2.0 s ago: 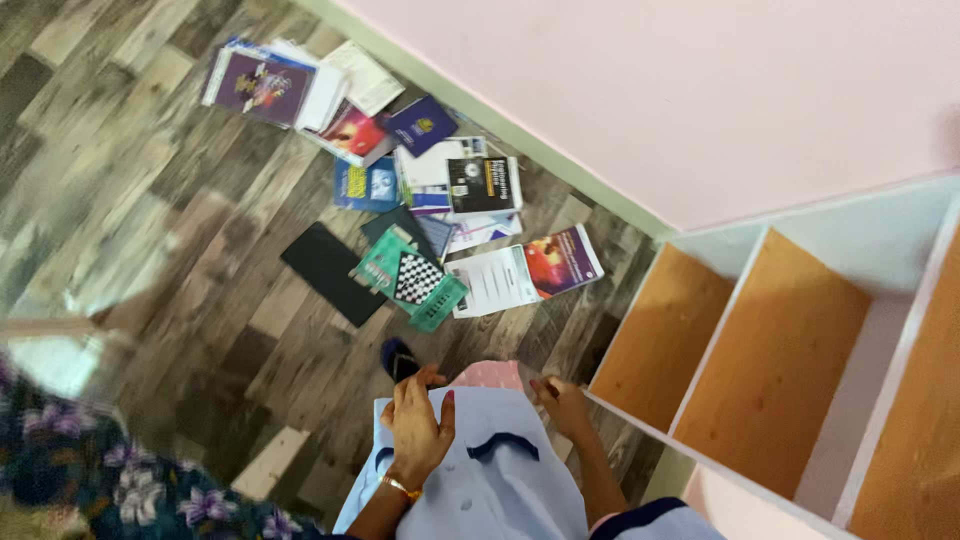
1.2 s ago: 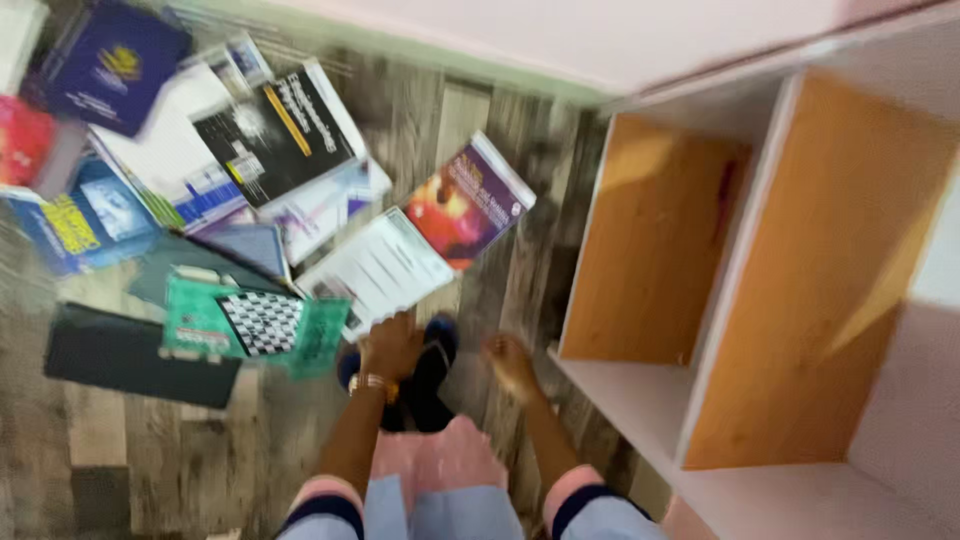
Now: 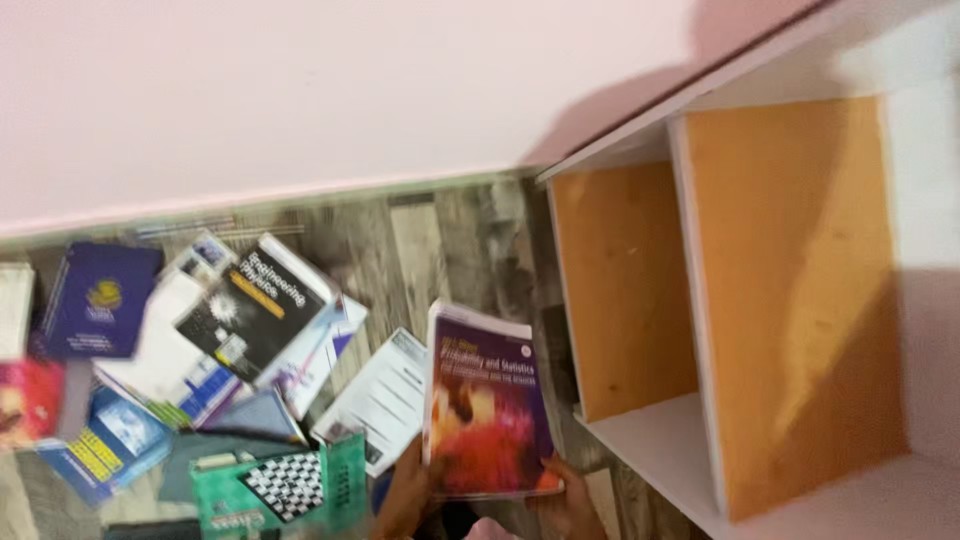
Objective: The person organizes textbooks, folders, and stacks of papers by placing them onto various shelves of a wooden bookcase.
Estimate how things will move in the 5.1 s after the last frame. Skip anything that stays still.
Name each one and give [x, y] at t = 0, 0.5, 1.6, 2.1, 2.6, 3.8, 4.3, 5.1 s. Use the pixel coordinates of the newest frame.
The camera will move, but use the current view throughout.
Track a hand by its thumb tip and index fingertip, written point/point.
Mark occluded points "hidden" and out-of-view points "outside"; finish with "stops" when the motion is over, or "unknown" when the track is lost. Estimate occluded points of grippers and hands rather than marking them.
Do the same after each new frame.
Probability and Statistics textbook: [487, 402] [726, 535] outside outside outside outside stops
left hand: [450, 449]/[455, 429] outside/[599, 503] outside outside outside outside outside outside
right hand: [546, 452]/[533, 450] outside outside outside outside outside outside [411, 509]/[426, 479]

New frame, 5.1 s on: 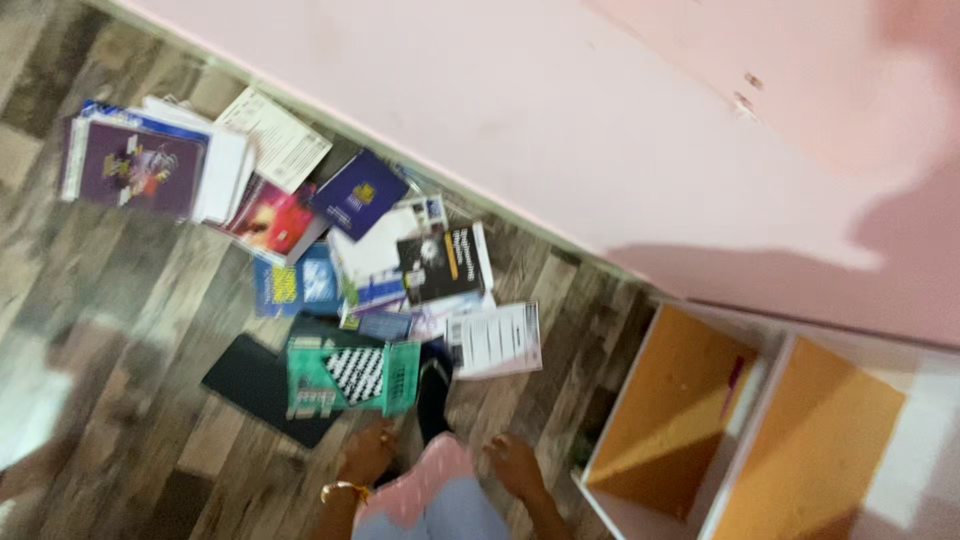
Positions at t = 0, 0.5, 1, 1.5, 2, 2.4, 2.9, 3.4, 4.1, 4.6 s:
black Engineering Physics textbook: [444, 264] [486, 266] [497, 250] [488, 318] [574, 454] [628, 518] outside outside outside outside
left hand: [398, 420]/[390, 416] [451, 256]/[425, 255] [462, 239]/[462, 239] [487, 332]/[458, 303] [544, 477]/[550, 457] outside outside outside outside outside
right hand: [487, 438]/[496, 429] [514, 246]/[539, 239] [520, 237]/[546, 237] [528, 350]/[516, 347] outside outside outside outside outside outside

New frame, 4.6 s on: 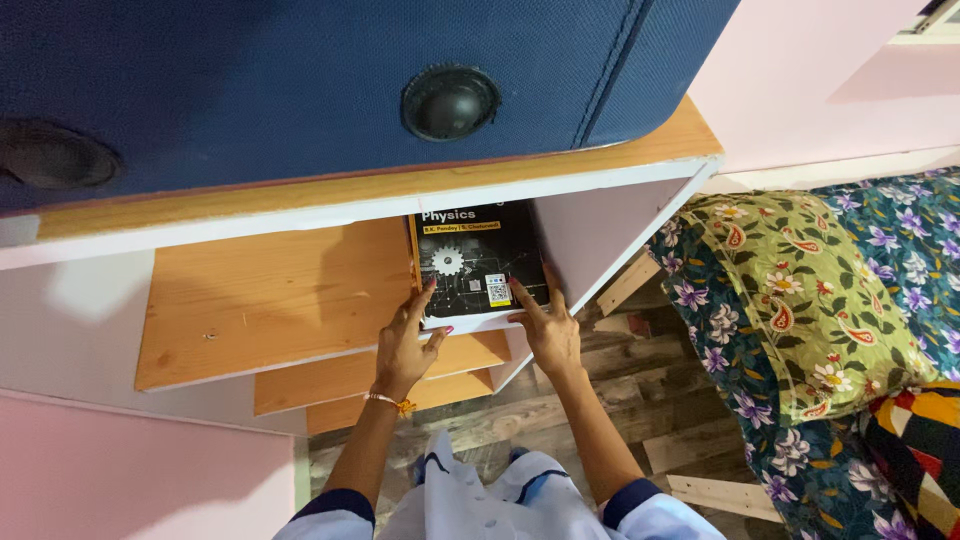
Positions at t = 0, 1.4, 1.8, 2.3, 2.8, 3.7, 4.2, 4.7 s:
black Engineering Physics textbook: [480, 258] [440, 295] stops
green chess box: outside outside outside outside outside outside outside [301, 525]
left hand: [448, 329]/[430, 280] outside outside outside outside outside outside outside
right hand: [513, 313]/[513, 281] outside/[435, 527] outside outside outside outside outside [366, 505]/[356, 484]

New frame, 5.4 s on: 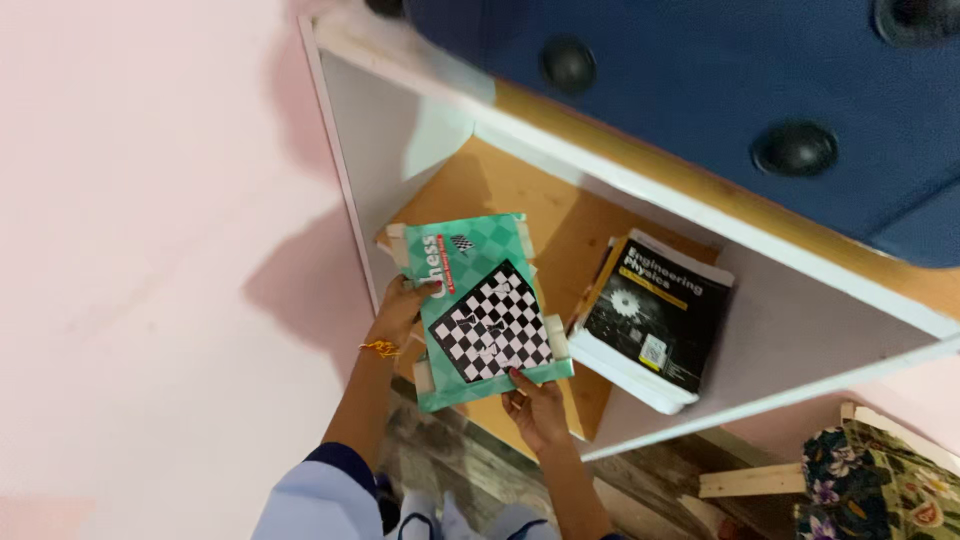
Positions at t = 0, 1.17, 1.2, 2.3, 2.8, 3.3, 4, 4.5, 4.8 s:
green chess box: [478, 309] [446, 161] [444, 160] [435, 224] stops
white profile evaluation form: outside outside outside outside outside outside [402, 518] [364, 469] [372, 530]
left hand: [433, 300]/[433, 275] [442, 255]/[439, 220] [445, 257]/[446, 220] [407, 423]/[369, 403] outside outside outside outside outside
right hand: [517, 372]/[522, 363] [478, 251]/[482, 263] [481, 251]/[489, 260] [433, 335]/[434, 309] [455, 430]/[457, 412] [444, 519]/[435, 506] outside outside outside

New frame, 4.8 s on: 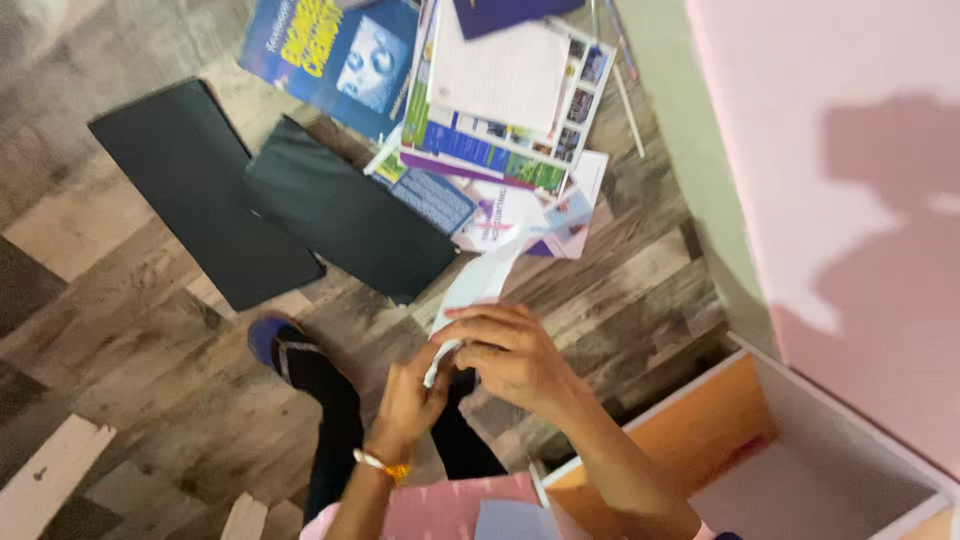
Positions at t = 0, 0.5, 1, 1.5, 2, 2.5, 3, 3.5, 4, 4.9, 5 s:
white profile evaluation form: [473, 300] [404, 294] [417, 289] [358, 232] [219, 502] hidden hidden hidden hidden hidden hidden
stack of colorful brochures: [495, 147] [495, 147] [526, 125] [352, 119] hidden hidden hidden hidden hidden hidden hidden
left hand: [476, 385]/[461, 332] [372, 317]/[390, 313] [389, 300]/[400, 295] [346, 311]/[361, 295] outside unknown
right hand: [465, 357]/[466, 364] [474, 201]/[486, 154] [516, 169]/[526, 130] [533, 212]/[533, 167] outside unknown

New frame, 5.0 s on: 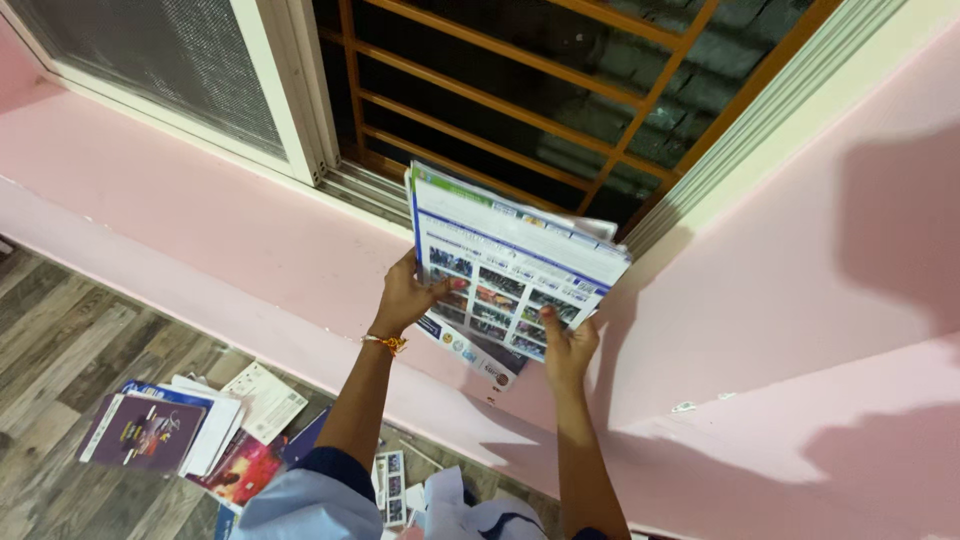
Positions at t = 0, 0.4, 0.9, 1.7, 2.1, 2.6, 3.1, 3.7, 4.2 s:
white profile evaluation form: [593, 229] [601, 240] [431, 277] [78, 354] [225, 351] [279, 363] [286, 355] [332, 356] [320, 407]
stack of colorful brochures: [507, 273] [507, 281] [363, 267] [266, 393] [352, 369] [393, 400] [395, 400] [423, 476] [407, 528]
PGDM/MBA admissions flyer: [473, 354] [461, 361] [435, 430] [497, 359] [428, 418] [412, 396] [406, 399] [419, 482] [404, 539]
left hand: [460, 284]/[439, 258] [454, 282]/[447, 263] [309, 309]/[307, 301] [206, 423]/[206, 417] [308, 400]/[310, 398] [332, 405]/[352, 398] [365, 404]/[357, 393] [357, 499]/[358, 481] outside/[327, 539]
right hand: [543, 309]/[550, 300] [535, 317]/[544, 304] [507, 323]/[505, 274] [618, 371]/[623, 360] [555, 336]/[555, 327] [514, 393]/[499, 384] [498, 407]/[496, 385] [518, 405]/[495, 409] [443, 472]/[429, 465]

